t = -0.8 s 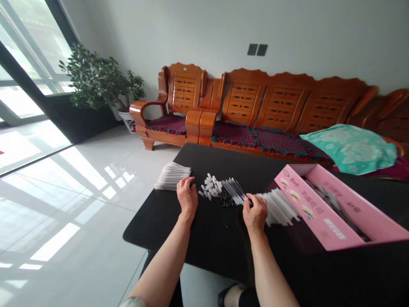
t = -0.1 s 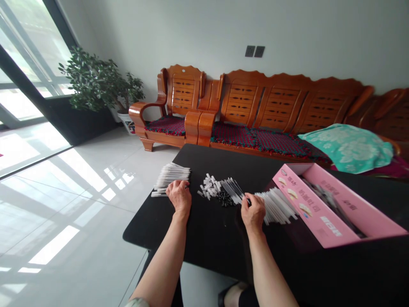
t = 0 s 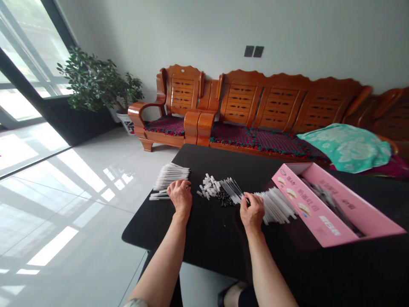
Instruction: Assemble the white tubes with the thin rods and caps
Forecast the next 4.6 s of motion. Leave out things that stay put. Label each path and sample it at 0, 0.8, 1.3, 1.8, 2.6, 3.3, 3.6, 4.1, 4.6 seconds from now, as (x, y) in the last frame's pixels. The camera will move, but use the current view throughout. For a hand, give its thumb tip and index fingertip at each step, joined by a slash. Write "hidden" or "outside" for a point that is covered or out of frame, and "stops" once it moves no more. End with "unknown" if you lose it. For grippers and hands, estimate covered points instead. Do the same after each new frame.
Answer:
white pen tube: hidden (216, 190) (209, 187) (208, 187) (208, 187) stops
left hand: (189, 187)/(191, 185) (218, 194)/(218, 192) (209, 184)/(212, 187) (208, 184)/(211, 188) (208, 184)/(211, 188) (208, 183)/(211, 187) (208, 184)/(211, 187) (206, 182)/(208, 186) (205, 182)/(208, 186)
right hand: (244, 197)/(244, 194) (230, 197)/(227, 198) (225, 199)/(222, 195) (222, 200)/(220, 199) (222, 200)/(221, 200) (221, 200)/(221, 199) (221, 200)/(221, 198) (226, 200)/(226, 200) (226, 198)/(223, 195)

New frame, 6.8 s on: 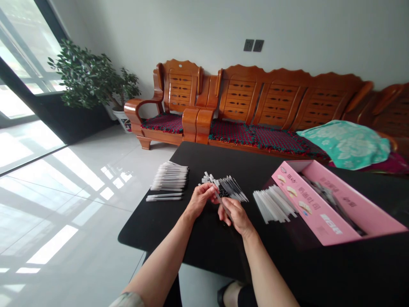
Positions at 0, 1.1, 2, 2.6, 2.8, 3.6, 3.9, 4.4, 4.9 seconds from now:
white pen tube: (220, 201) (271, 199) hidden hidden hidden hidden hidden hidden hidden
white pen tube: (165, 195) (165, 195) (161, 196) (187, 195) (206, 185) stops
left hand: (215, 188)/(218, 191) (204, 187)/(203, 185) (180, 193)/(182, 193) (202, 197)/(206, 197) (216, 193)/(220, 194) (209, 182)/(211, 186) stops
right hand: (223, 199)/(216, 206) (276, 201)/(276, 198) (261, 197)/(258, 195) (244, 195)/(241, 192) (230, 197)/(225, 195) (224, 199)/(220, 197) stops

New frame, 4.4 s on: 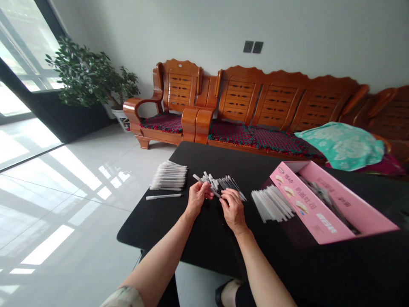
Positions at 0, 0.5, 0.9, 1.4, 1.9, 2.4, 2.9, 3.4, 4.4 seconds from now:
white pen tube: (206, 186) (206, 186) (206, 186) (206, 185) (206, 185) (201, 184) (197, 182) (210, 188) (218, 193)
left hand: (209, 182)/(210, 186) (208, 181)/(209, 186) (208, 182)/(209, 186) (208, 182)/(210, 186) (208, 181)/(209, 186) (203, 179)/(205, 184) (199, 178)/(201, 182) (212, 185)/(216, 187) (215, 190)/(220, 187)
right hand: (223, 199)/(220, 198) (221, 199)/(221, 197) (221, 199)/(220, 197) (222, 198)/(220, 198) (220, 198)/(220, 197) (224, 197)/(224, 197) (230, 196)/(226, 196) (231, 196)/(228, 189) (224, 198)/(220, 196)

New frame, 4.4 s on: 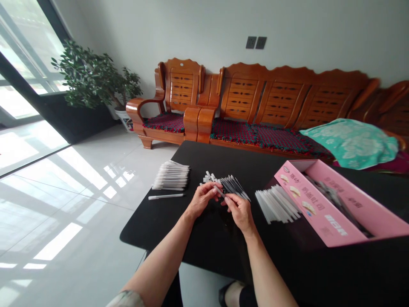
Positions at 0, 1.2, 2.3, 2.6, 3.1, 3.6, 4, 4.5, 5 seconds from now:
white pen tube: (220, 194) (226, 203) (267, 200) hidden hidden hidden hidden hidden hidden
white pen tube: (166, 196) (166, 196) (166, 196) (166, 196) (166, 196) (167, 198) (213, 194) (218, 190) (214, 188)
left hand: (218, 190)/(222, 187) (218, 189)/(222, 193) (208, 188)/(208, 186) (206, 187)/(207, 185) (201, 187)/(202, 185) (182, 196)/(185, 196) (225, 197)/(230, 197) (214, 184)/(217, 185) (214, 183)/(216, 186)
right hand: (227, 198)/(223, 197) (225, 200)/(216, 204) (258, 193)/(256, 192) (232, 206)/(229, 214) (236, 197)/(230, 199) (238, 197)/(232, 199) (237, 197)/(230, 204) (230, 199)/(228, 203) (229, 199)/(226, 204)

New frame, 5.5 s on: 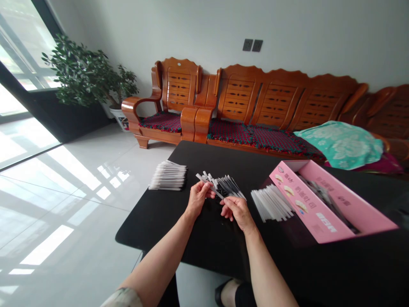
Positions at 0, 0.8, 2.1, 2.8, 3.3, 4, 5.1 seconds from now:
white pen tube: (211, 188) (203, 184) (193, 178) (216, 194) (220, 198) (233, 202) (267, 199)
left hand: (210, 183)/(212, 185) (203, 179)/(206, 182) (195, 177)/(197, 178) (210, 184)/(215, 185) (214, 186)/(217, 189) (203, 178)/(206, 181) (206, 187)/(206, 185)
right hand: (225, 199)/(221, 204) (227, 198)/(225, 195) (244, 195)/(243, 194) (222, 201)/(218, 202) (221, 198)/(217, 205) (225, 198)/(220, 197) (271, 201)/(271, 196)

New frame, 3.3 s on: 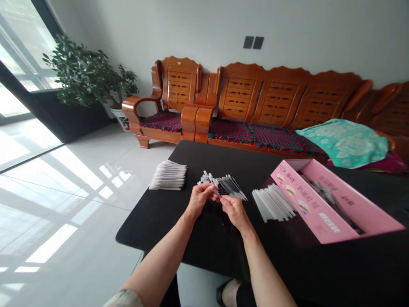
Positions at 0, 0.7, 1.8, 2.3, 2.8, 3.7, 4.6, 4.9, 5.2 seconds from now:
white pen tube: (220, 198) (234, 202) (269, 198) hidden hidden hidden hidden hidden hidden
white pen tube: hidden hidden hidden hidden hidden (170, 186) (171, 189) (173, 188) (198, 184)
left hand: (215, 186)/(218, 189) (203, 178)/(206, 181) (207, 186)/(206, 184) (204, 186)/(205, 184) (178, 184)/(181, 179) (182, 189)/(183, 184) (187, 189)/(190, 188) (188, 188)/(191, 187) (208, 189)/(213, 187)
right hand: (222, 198)/(218, 205) (226, 197)/(221, 197) (273, 201)/(272, 196) (244, 194)/(242, 192) (244, 193)/(243, 195) (245, 194)/(244, 195) (244, 194)/(242, 196) (244, 194)/(243, 196) (228, 197)/(224, 197)

